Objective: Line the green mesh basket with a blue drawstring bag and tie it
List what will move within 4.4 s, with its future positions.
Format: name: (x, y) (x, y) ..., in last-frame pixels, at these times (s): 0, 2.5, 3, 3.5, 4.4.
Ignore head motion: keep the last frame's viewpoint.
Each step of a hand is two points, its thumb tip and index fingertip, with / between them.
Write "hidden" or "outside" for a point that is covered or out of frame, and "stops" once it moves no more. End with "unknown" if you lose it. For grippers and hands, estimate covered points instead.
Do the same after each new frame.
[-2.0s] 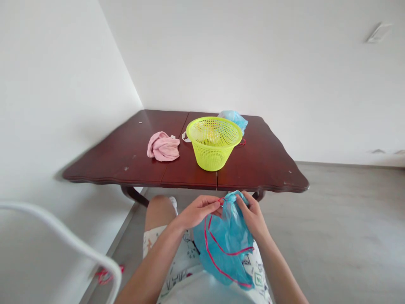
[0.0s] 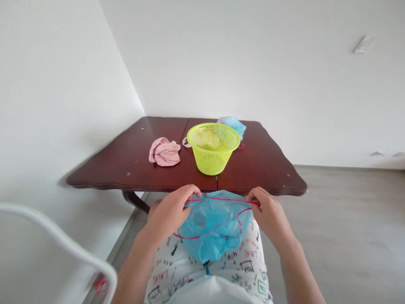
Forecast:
blue drawstring bag: (215, 225) (315, 158) (211, 152) (208, 138) (217, 138)
left hand: (185, 208)/(198, 199) (297, 270)/(285, 252) (200, 160)/(211, 156) (165, 125)/(167, 131) (191, 124)/(195, 123)

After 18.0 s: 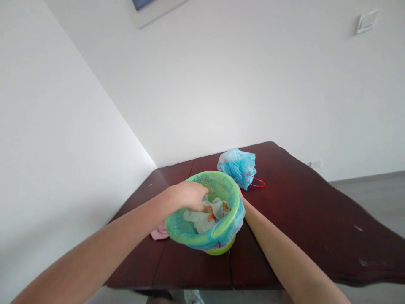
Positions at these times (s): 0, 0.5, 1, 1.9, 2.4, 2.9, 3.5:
blue drawstring bag: hidden hidden (201, 213) (201, 213) (199, 211) (196, 211) (187, 207)
green mesh basket: hidden hidden (212, 216) (212, 216) (204, 213) (202, 213) (196, 209)
white plastic bag with orange print: (208, 216) (196, 210) stops
left hand: (210, 212)/(211, 198) (177, 252)/(177, 236) (189, 253)/(185, 235) (180, 231)/(189, 233) (166, 210)/(172, 211) (158, 220)/(173, 213) (154, 221)/(155, 250)

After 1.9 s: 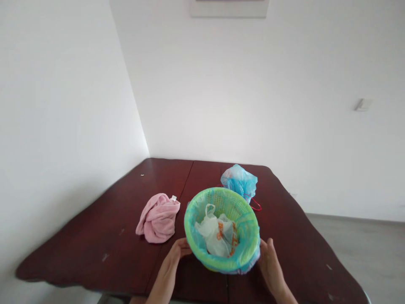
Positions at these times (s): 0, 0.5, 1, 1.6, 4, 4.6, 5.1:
blue drawstring bag: (222, 234) (221, 231) (222, 231) (219, 228) (217, 220) (216, 217) (214, 217)
green mesh basket: (221, 232) (220, 230) (219, 231) (216, 227) stops
left hand: (186, 241)/(190, 242) (182, 220)/(184, 220) (183, 233)/(188, 223) (183, 235)/(176, 264) (190, 199)/(187, 201) (187, 196)/(188, 189) (187, 193)/(189, 200)
right hand: (267, 236)/(249, 240) (255, 226)/(252, 230) (254, 232)/(244, 235) (255, 232)/(259, 253) (236, 189)/(240, 188) (238, 192)/(235, 186) (239, 193)/(238, 194)

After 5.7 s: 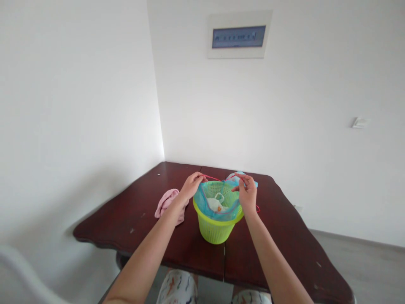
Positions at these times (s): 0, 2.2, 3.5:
left hand: (206, 176)/(205, 180) (228, 193)/(229, 191) (217, 186)/(221, 187)
right hand: (240, 178)/(240, 177) (220, 186)/(208, 180) (212, 218)/(217, 221)

